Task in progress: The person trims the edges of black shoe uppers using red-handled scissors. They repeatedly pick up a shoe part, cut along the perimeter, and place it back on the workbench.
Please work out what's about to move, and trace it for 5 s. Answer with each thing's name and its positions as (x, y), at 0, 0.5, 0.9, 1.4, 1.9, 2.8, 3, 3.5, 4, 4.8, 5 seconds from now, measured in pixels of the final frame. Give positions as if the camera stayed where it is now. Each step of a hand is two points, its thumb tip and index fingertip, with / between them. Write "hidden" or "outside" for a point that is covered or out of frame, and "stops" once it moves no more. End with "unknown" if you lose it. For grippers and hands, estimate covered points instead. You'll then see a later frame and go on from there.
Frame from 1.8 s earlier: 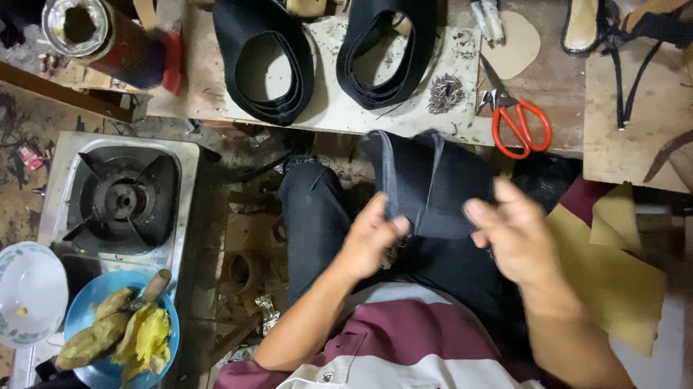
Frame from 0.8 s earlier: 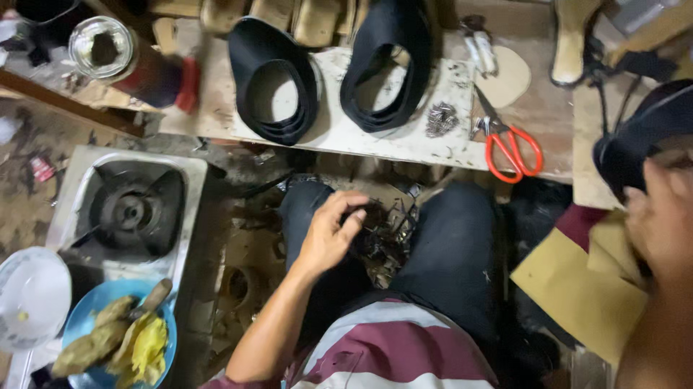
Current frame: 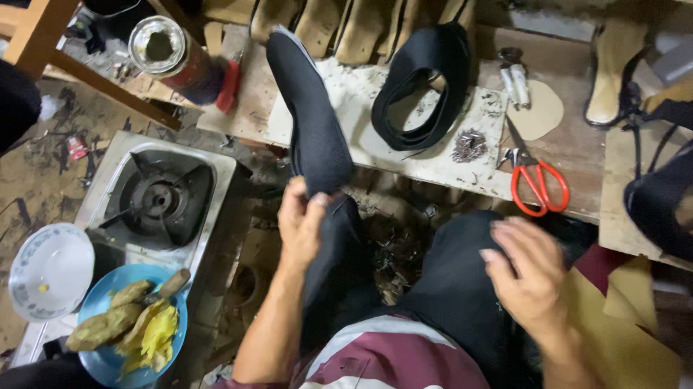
nested stack of black shoe uppers: (311, 113) (347, 195) (306, 225) (329, 219) (338, 211) (424, 190) (426, 199) (412, 194) (402, 195) (336, 227) (333, 225)
left hand: (326, 197)/(325, 187) (280, 265)/(298, 214) (290, 233)/(306, 207) (309, 248)/(338, 227) (318, 253)/(327, 226) (265, 239)/(271, 230) (276, 234)/(285, 220) (274, 234)/(282, 216) (293, 242)/(291, 217) (300, 262)/(302, 234) (309, 261)/(315, 229)
right hand: (492, 253)/(498, 234) (386, 250)/(372, 213) (358, 276)/(366, 234) (380, 258)/(381, 243) (389, 246)/(389, 233) (462, 254)/(474, 241) (460, 256)/(470, 249) (446, 252)/(455, 240) (433, 255)/(441, 243) (382, 282)/(384, 264) (364, 281)/(362, 262)

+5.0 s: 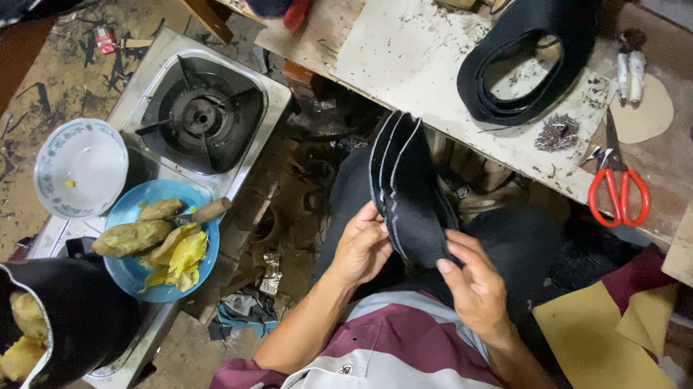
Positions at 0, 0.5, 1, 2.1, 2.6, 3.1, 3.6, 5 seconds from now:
nested stack of black shoe uppers: (410, 194) (402, 159) (360, 33) stops
single black shoe upper: hidden hidden hidden (561, 79) (496, 188) (490, 223) (437, 227) (438, 202)
red-handled scissors: (616, 175) (616, 175) (616, 175) (619, 186) (602, 249) (542, 244) (512, 241) (526, 280)
left hand: (387, 229)/(398, 196) (390, 202)/(385, 159) (361, 78)/(326, 43) (499, 151)/(490, 138) (445, 162)/(449, 152) (441, 189)/(449, 173) (453, 235)/(452, 210) (439, 241)/(447, 183)
right hand: (444, 263)/(446, 243) (447, 254)/(457, 227) (477, 263)/(481, 243) (624, 224)/(646, 196) (575, 273)/(590, 251) (530, 272)/(536, 250) (482, 263)/(504, 253) (531, 315)/(559, 275)

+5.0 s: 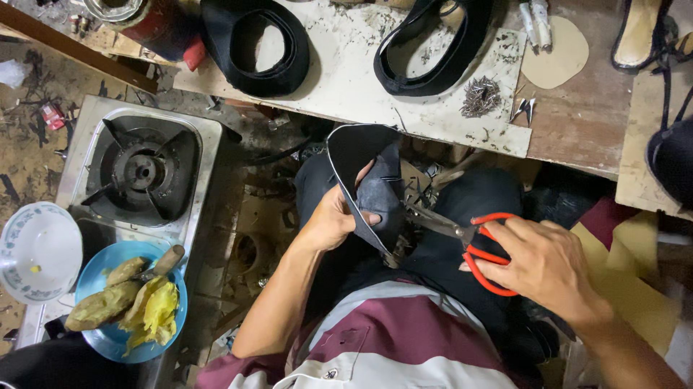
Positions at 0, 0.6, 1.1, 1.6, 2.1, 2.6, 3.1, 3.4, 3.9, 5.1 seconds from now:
single black shoe upper: (366, 186) (350, 188) (343, 185) (348, 215) (364, 201) (366, 198) (353, 203) (373, 214) (328, 207) (367, 256)
red-handled scissors: (468, 238) (473, 243) (473, 242) (446, 245) (438, 246) stops
left hand: (375, 223)/(372, 165) (367, 223)/(374, 160) (372, 224)/(375, 155) (381, 212)/(363, 162) (391, 227)/(372, 172) (377, 207)/(366, 185) (373, 211)/(357, 188) (379, 219)/(361, 186) (364, 206)/(353, 187) (378, 218)/(368, 207)
right hand: (469, 271)/(484, 226) (481, 275)/(485, 233) (479, 271)/(487, 226) (440, 274)/(456, 233) (432, 265)/(448, 236) (421, 270)/(444, 246) (415, 273)/(438, 252) (421, 266)/(437, 247) (418, 277)/(437, 247) (429, 269)/(444, 246)

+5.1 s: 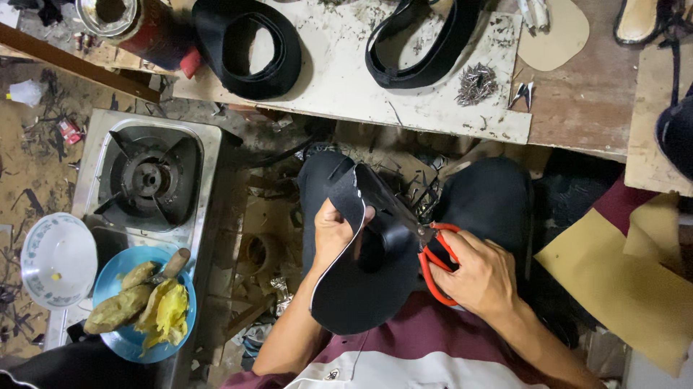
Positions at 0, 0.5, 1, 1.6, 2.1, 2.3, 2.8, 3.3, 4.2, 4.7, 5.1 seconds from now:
single black shoe upper: (363, 249) (362, 247) (359, 240) (361, 237) (378, 225) (390, 219) (448, 192) (365, 198) (382, 192) stops
red-handled scissors: (427, 240) (427, 239) (426, 235) (429, 235) (448, 259) (455, 269) (528, 197) (506, 211) (440, 275) stops
left hand: (372, 210)/(362, 200) (377, 213)/(367, 194) (380, 222)/(372, 185) (380, 229)/(368, 191) (383, 214)/(367, 178) (376, 205)/(365, 181) (362, 218)/(390, 179) (349, 205)/(345, 178) (367, 210)/(359, 167) (374, 218)/(364, 175) (375, 217)/(367, 169)
right hand: (425, 259)/(439, 235) (424, 258)/(437, 235) (421, 257)/(436, 227) (427, 257)/(438, 232) (423, 282)/(443, 254) (426, 278)/(438, 257) (494, 216)/(507, 209) (477, 226)/(477, 218) (480, 274)/(429, 306) (486, 268)/(433, 304) (487, 271)/(431, 305)

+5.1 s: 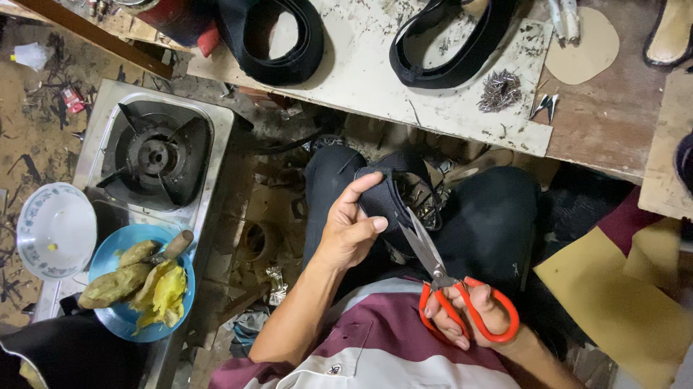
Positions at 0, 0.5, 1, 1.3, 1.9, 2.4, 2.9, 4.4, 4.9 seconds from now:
single black shoe upper: (394, 197) (392, 199) (391, 197) (390, 193) (390, 189) (452, 205) (370, 260) (351, 222) (352, 223)
red-handled scissors: (446, 286) (448, 284) (443, 282) (443, 279) (441, 277) (492, 211) (457, 201) (448, 260) (456, 255)
left hand: (387, 223)/(383, 173) (381, 225)/(378, 178) (381, 230)/(380, 182) (386, 225)/(382, 176) (384, 220)/(379, 173) (406, 259)/(414, 274) (406, 230)/(412, 206) (371, 200)/(362, 163) (375, 216)/(360, 165)
right hand: (494, 287)/(432, 315) (478, 296)/(434, 309) (486, 285)/(430, 310) (486, 283)/(430, 307) (467, 298)/(426, 297) (457, 227)/(465, 233) (431, 227)/(445, 208) (441, 281)/(453, 252) (447, 280)/(472, 253)

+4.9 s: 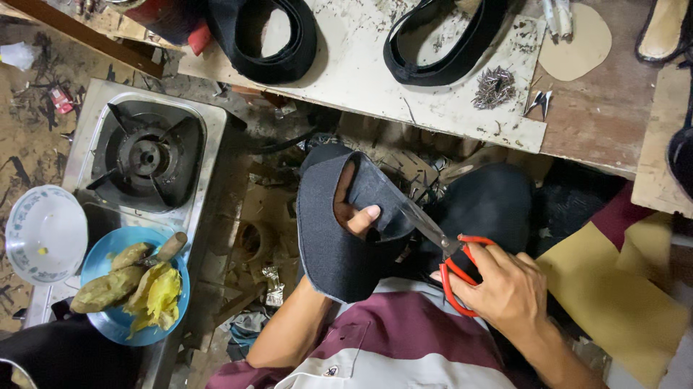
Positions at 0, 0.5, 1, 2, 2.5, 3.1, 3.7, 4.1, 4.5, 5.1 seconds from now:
single black shoe upper: (349, 223) (354, 231) (352, 233) (356, 246) (361, 255) (351, 245) (379, 263) (365, 253) (415, 246) (430, 272)
red-handled scissors: (452, 253) (450, 250) (444, 251) (439, 245) (438, 241) (444, 235) (449, 210) (509, 184) (462, 234) (470, 233)
left hand: (371, 215)/(355, 164) (385, 221)/(361, 170) (383, 218)/(361, 168) (385, 223)/(365, 179) (392, 226)/(374, 187) (384, 226)/(365, 188) (407, 247)/(406, 211) (397, 231)/(394, 204) (401, 228)/(392, 183) (362, 221)/(376, 181)
right hand: (443, 277)/(467, 251) (440, 274)/(464, 245) (429, 277)/(456, 253) (424, 270)/(450, 245) (425, 266)/(451, 241) (440, 250)/(449, 241) (428, 224)/(441, 205) (479, 192)/(496, 180) (446, 276)/(440, 240) (474, 269)/(457, 247)

